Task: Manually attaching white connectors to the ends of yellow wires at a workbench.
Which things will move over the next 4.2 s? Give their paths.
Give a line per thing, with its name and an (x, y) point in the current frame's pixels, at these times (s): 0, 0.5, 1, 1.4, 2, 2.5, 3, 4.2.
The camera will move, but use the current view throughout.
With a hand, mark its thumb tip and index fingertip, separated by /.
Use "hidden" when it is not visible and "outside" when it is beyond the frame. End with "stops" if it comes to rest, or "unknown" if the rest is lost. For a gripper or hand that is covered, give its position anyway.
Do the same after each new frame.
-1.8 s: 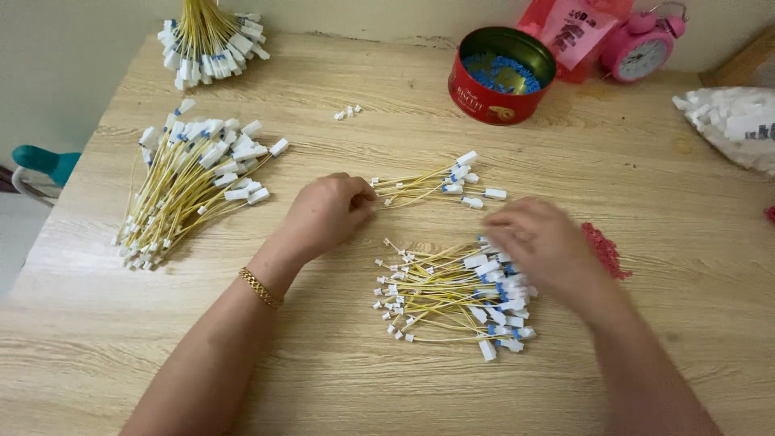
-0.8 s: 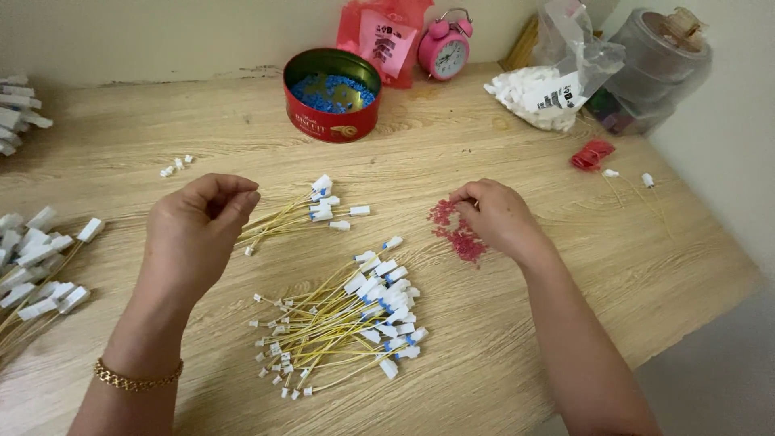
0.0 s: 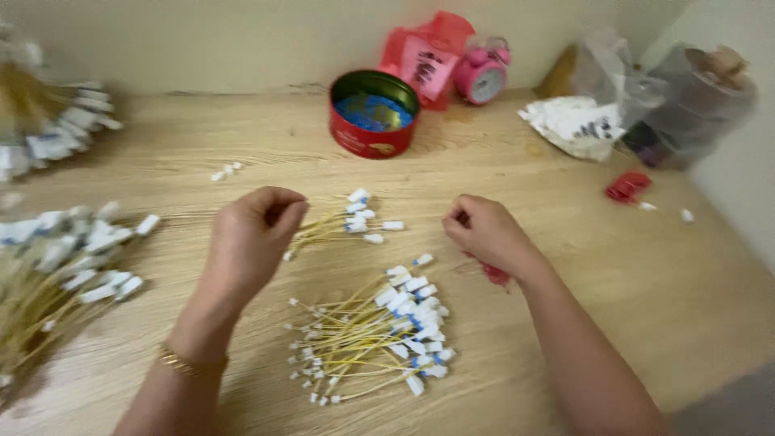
left hand: (302, 207)/(301, 205) (305, 201)/(309, 192) (319, 209)/(316, 190) (314, 207)/(315, 189) (263, 264)/(263, 254) (262, 257)/(255, 253) (292, 233)/(289, 232) (310, 225)/(313, 216)
right hand: (445, 224)/(452, 226) (351, 203)/(345, 194) (344, 211)/(344, 202) (354, 202)/(353, 195) (349, 210)/(350, 203) (353, 210)/(352, 202) (329, 232)/(330, 222) (335, 227)/(331, 223)

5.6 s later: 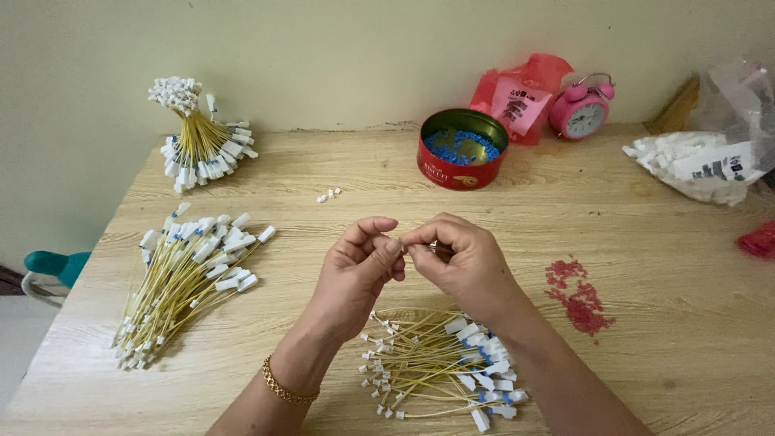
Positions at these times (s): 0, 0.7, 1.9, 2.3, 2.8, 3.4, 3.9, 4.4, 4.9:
left hand: (393, 244)/(394, 226) (367, 262)/(363, 258) (356, 243)/(351, 237) (358, 241)/(356, 238) (368, 237)/(374, 232) (377, 242)/(378, 230) (382, 245)/(381, 231) stops
right hand: (412, 249)/(405, 245) (479, 284)/(472, 276) (537, 252)/(542, 249) (533, 229)/(539, 230) (423, 229)/(418, 224) (408, 243)/(397, 237) (400, 246)/(394, 237) (396, 251)/(393, 242) (398, 252)/(396, 244)

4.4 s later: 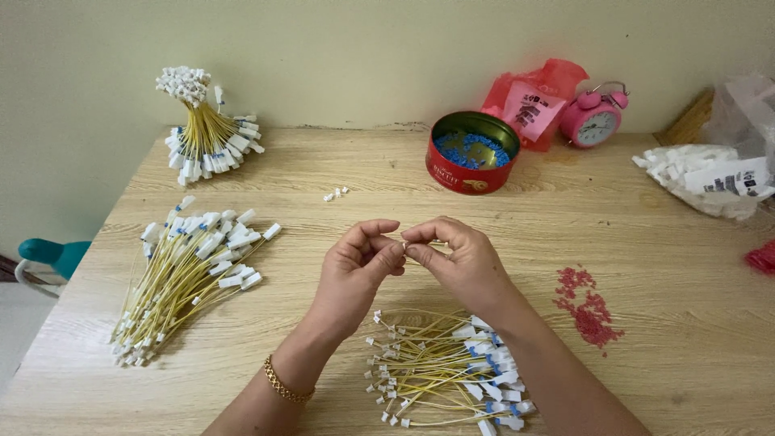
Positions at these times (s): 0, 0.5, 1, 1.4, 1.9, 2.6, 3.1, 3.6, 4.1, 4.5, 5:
left hand: (397, 247)/(397, 228) (396, 246)/(395, 227) (398, 248)/(399, 220) (402, 246)/(405, 216) (378, 264)/(370, 260) (367, 244)/(362, 238) (367, 241)/(371, 233) (365, 240)/(369, 231) (374, 238)/(380, 231) (383, 241)/(384, 224) (394, 249)/(394, 230)
right hand: (408, 251)/(405, 241) (409, 251)/(408, 244) (420, 253)/(411, 249) (417, 245)/(411, 242) (491, 276)/(483, 267) (571, 260)/(580, 263) (577, 250)/(583, 254) (545, 242)/(549, 243) (460, 225)/(462, 225) (409, 246)/(403, 239) (411, 248)/(412, 243)

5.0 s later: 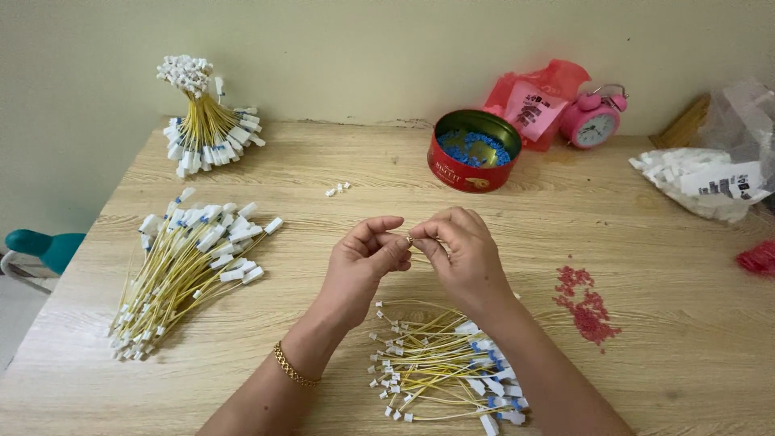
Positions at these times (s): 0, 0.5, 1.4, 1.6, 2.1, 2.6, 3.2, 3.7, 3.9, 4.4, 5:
yellow wire with white connectors: hidden hidden hidden hidden hidden (408, 240) (415, 232) (412, 233) (414, 221) (406, 242) (411, 242)
left hand: (401, 241)/(400, 223) (401, 245)/(403, 225) (401, 244)/(403, 224) (402, 245)/(404, 225) (411, 253)/(414, 227) (352, 245)/(352, 233) (364, 244)/(358, 236) (360, 235)/(353, 229) (368, 225)/(363, 221) (383, 229)/(385, 219) (391, 237)/(393, 220)
right hand: (418, 240)/(418, 235) (413, 247)/(412, 242) (413, 251)/(411, 243) (414, 250)/(412, 243) (423, 251)/(412, 247) (452, 288)/(440, 284) (599, 272)/(600, 268) (565, 253)/(571, 254) (562, 245)/(570, 249) (431, 218)/(419, 213) (411, 239)/(406, 231)

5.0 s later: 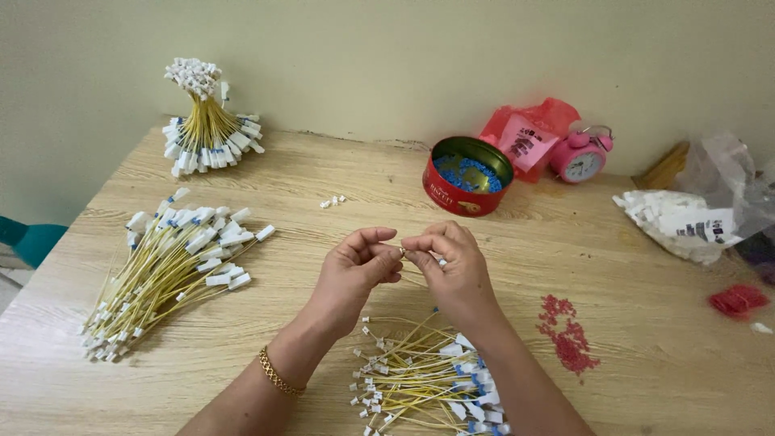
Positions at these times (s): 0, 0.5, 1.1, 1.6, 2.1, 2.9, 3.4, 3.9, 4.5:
left hand: (392, 251)/(393, 235) (394, 257)/(397, 239) (392, 259)/(395, 236) (399, 266)/(407, 241) (378, 258)/(379, 251) (388, 245)/(385, 240) (397, 245)/(400, 240) (404, 254)/(407, 240) (405, 260)/(410, 245)
right hand: (411, 255)/(406, 246) (405, 260)/(409, 256) (413, 265)/(405, 260) (413, 265)/(405, 259) (486, 296)/(480, 290) (575, 288)/(575, 285) (427, 249)/(433, 237) (422, 262)/(421, 267) (429, 258)/(424, 268)

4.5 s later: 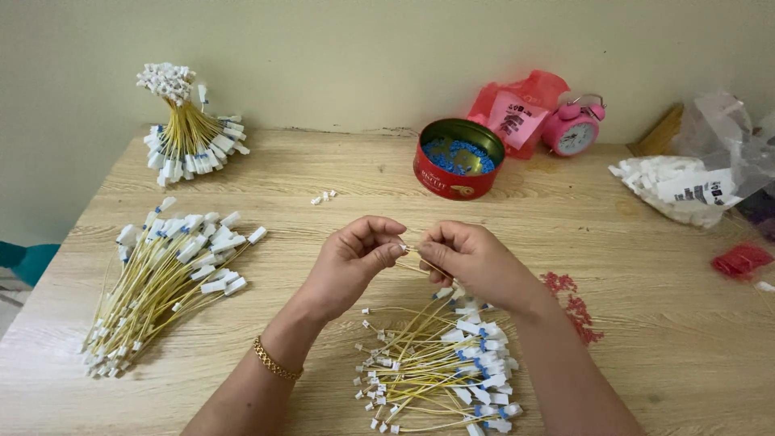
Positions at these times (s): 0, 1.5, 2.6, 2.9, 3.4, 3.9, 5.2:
left hand: (398, 250)/(403, 234) (364, 230)/(370, 224) (368, 234)/(372, 229) (370, 235)/(375, 230) (370, 237)/(375, 231) (378, 235)/(381, 229) (394, 237)/(394, 218)
right hand: (422, 246)/(418, 256) (546, 233)/(552, 234) (506, 247)/(512, 243) (505, 244)/(510, 250) (497, 239)/(506, 239) (440, 226)/(440, 226) (408, 239)/(408, 235)

